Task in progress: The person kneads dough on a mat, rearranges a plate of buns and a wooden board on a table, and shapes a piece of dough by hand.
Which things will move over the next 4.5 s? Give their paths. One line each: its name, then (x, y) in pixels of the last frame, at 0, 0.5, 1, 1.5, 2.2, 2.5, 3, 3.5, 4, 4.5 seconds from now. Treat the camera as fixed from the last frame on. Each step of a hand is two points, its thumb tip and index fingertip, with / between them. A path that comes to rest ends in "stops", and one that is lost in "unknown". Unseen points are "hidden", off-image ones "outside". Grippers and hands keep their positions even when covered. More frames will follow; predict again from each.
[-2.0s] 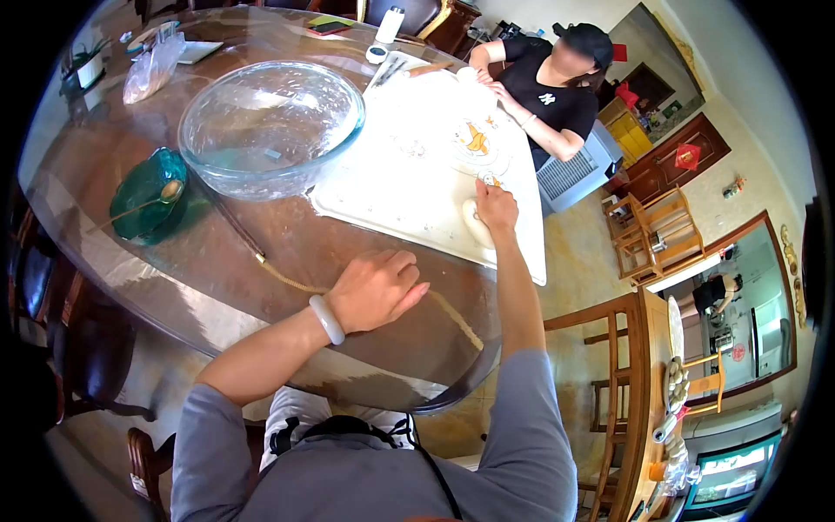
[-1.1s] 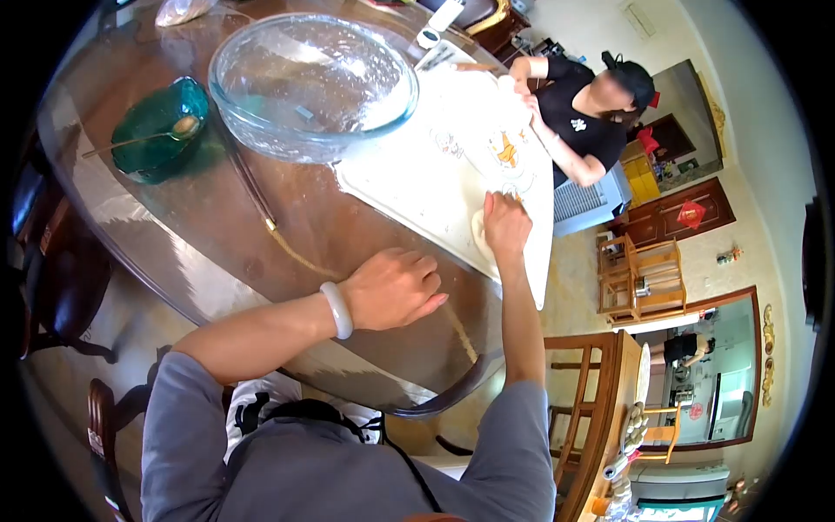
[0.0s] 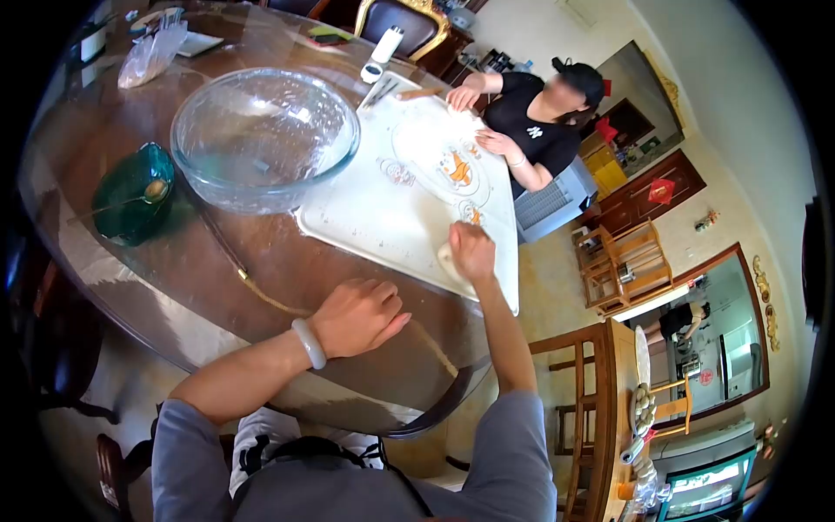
white lump of dough: (451, 260) (460, 261) (448, 256) (431, 252) (409, 246) (415, 243) (406, 227) (385, 220) (418, 219) (409, 228)
left hand: (404, 320)/(386, 314) (398, 289)/(405, 242) (490, 267)/(500, 224) (473, 251)/(453, 240) (424, 219)/(398, 200) (443, 219)/(421, 201) (449, 188)/(426, 186) (437, 199)/(409, 200) (461, 186)/(432, 180) (449, 214)/(425, 202)
right hand: (453, 229)/(458, 234) (456, 250)/(468, 245) (466, 254)/(473, 247) (478, 330)/(481, 330) (465, 321)/(463, 320) (466, 324)/(464, 324) (465, 327)/(463, 327) (466, 327)/(467, 321) (462, 331)/(463, 328) (459, 331)/(460, 328)

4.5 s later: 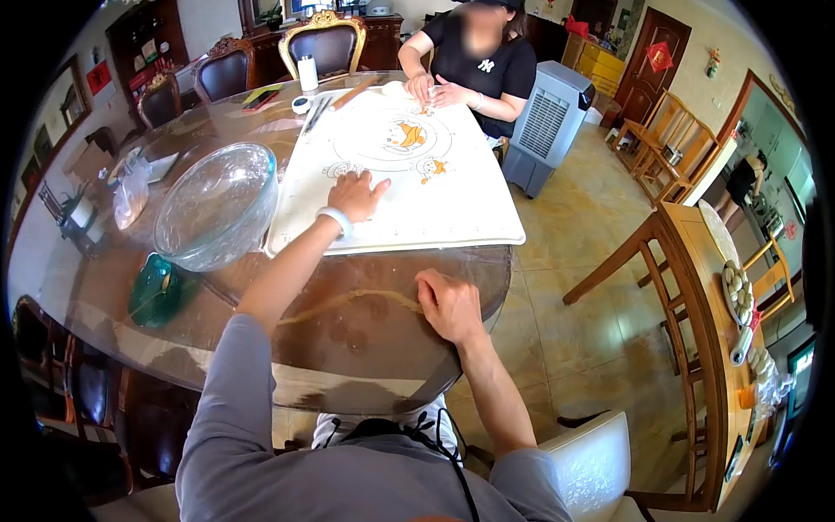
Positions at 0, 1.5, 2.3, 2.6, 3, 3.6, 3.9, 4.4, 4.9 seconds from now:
white lump of dough: (359, 211) (373, 196) (378, 213) (376, 205) (370, 221) (372, 205) (355, 216) (349, 206) (360, 203)
left hand: (383, 180)/(365, 182) (392, 184)/(371, 197) (397, 180)/(377, 185) (388, 174)/(375, 183) (397, 193)/(376, 199) (390, 179)/(371, 194) (371, 189)/(349, 204) (363, 181)/(348, 195) (384, 183)/(364, 192)

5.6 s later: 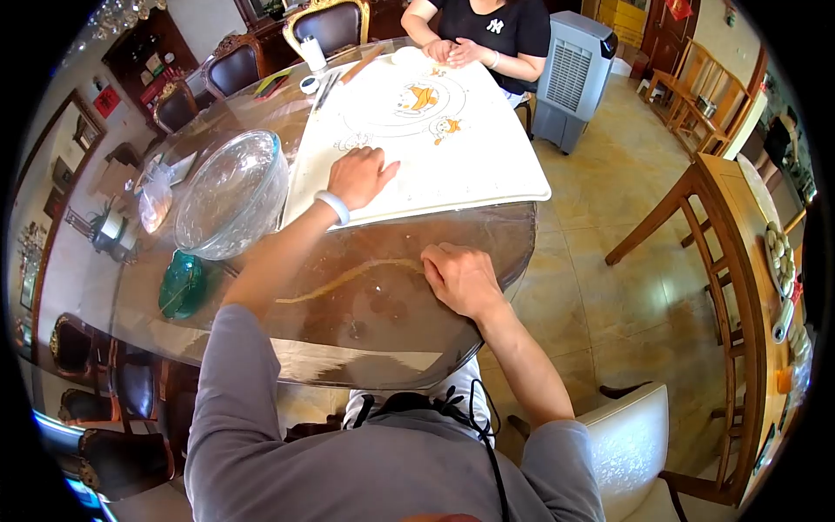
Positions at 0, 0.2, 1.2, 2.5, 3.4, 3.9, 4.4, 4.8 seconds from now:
white lump of dough: (370, 189) (373, 185) (378, 177) (362, 179) (370, 204) (367, 187) (347, 196) (360, 181)
left hand: (395, 165)/(377, 169) (397, 160)/(382, 166) (394, 150)/(377, 166) (367, 147)/(357, 168) (307, 269)/(307, 272) (311, 274)/(308, 277) (319, 286)/(321, 287) (316, 280)/(312, 280)
right hand: (432, 263)/(433, 262) (431, 263)/(433, 261) (430, 261)/(432, 260) (431, 257)/(434, 257) (333, 164)/(357, 164) (323, 153)/(354, 156) (318, 170)/(337, 170) (322, 154)/(342, 160)

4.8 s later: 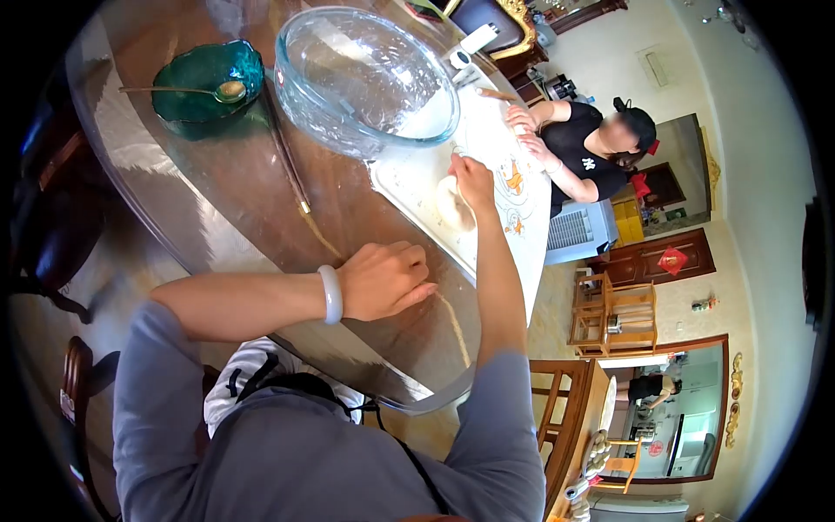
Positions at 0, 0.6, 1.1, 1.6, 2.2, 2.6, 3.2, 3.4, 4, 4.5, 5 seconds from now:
white lump of dough: (455, 204) (450, 205) (459, 213) (447, 204) (446, 210) (443, 207) (442, 207) (443, 199) (448, 208) (458, 214) (470, 221)
left hand: (428, 290)/(412, 279) (433, 302)/(415, 292) (430, 293)/(411, 285) (435, 306)/(418, 295) (427, 300)/(418, 291) (434, 308)/(418, 296) (429, 303)/(410, 291) (428, 306)/(409, 294) (432, 304)/(416, 293) stops
right hand: (459, 154)/(458, 171) (456, 158)/(460, 173) (476, 167)/(463, 187) (460, 164)/(461, 175) (452, 184)/(450, 187) (445, 179)/(454, 183) (438, 191)/(453, 172) (435, 188)/(450, 172) (450, 184)/(451, 181) (478, 185)/(477, 203) (485, 175)/(477, 194)

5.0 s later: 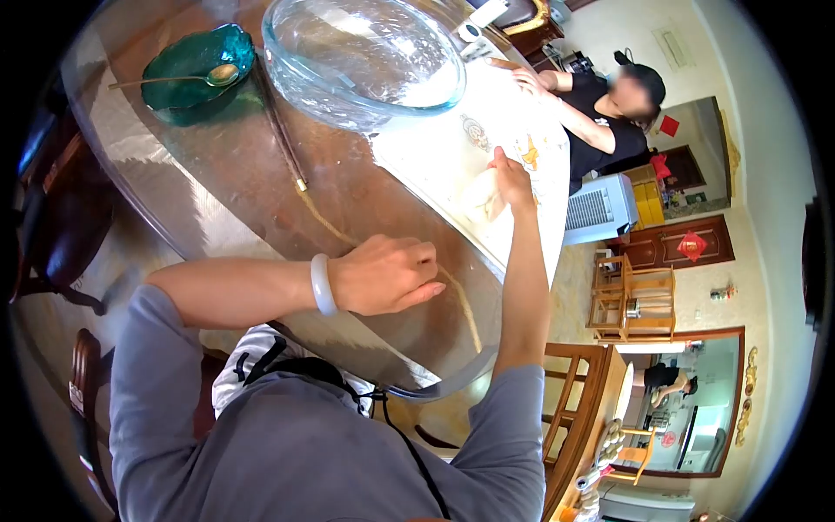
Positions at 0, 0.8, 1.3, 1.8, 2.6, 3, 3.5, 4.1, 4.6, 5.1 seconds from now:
white lump of dough: (483, 197) (487, 206) (481, 188) (482, 202) (477, 185) (464, 193) (466, 178) (462, 172) (468, 192) (483, 203)
left hand: (438, 292)/(419, 280) (433, 295)/(417, 284) (436, 303)/(415, 290) (432, 294)/(415, 283) (434, 293)/(420, 279) (432, 299)/(415, 287) (431, 291)/(412, 279) (432, 303)/(412, 291) (445, 300)/(436, 295) (442, 295)/(439, 288)
right hand: (497, 148)/(490, 168) (510, 160)/(499, 180) (483, 134)/(487, 152) (497, 154)/(484, 173) (494, 139)/(476, 155) (466, 151)/(472, 166) (472, 137)/(464, 149) (469, 124)/(473, 134) (454, 167)/(459, 171) (510, 176)/(504, 176)

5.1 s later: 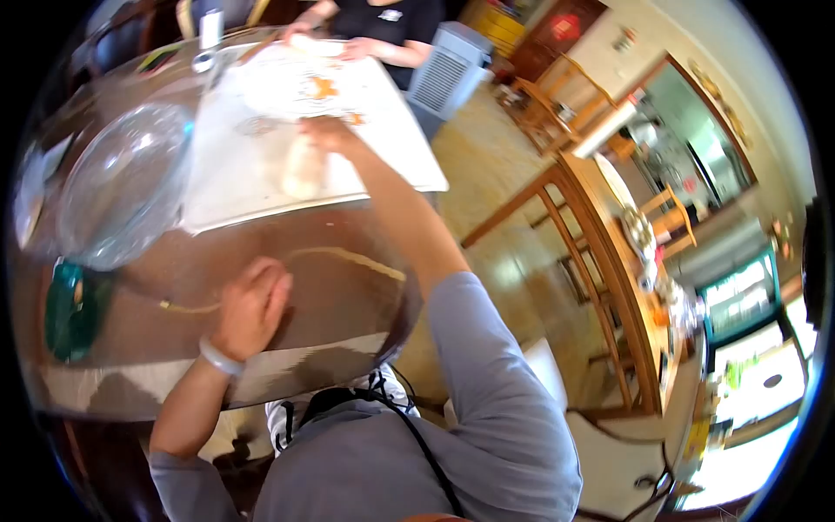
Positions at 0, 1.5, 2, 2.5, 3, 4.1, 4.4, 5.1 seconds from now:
white lump of dough: (304, 166) (310, 164) (294, 187) (297, 170) (290, 188) (294, 164) (306, 165) (307, 166)
left hand: (287, 281)/(285, 277) (286, 291)/(276, 293) (285, 287)/(273, 290) (284, 287)/(276, 288) (285, 287)/(275, 289) (285, 287)/(276, 287) (280, 283)/(274, 283) (279, 282)/(272, 291)
right hand: (299, 127)/(301, 130) (281, 130)/(298, 134) (276, 154)/(298, 160) (268, 141)/(296, 146) (271, 158)/(288, 155) (264, 149)/(290, 152) (263, 143)/(290, 151) (262, 133)/(283, 137)

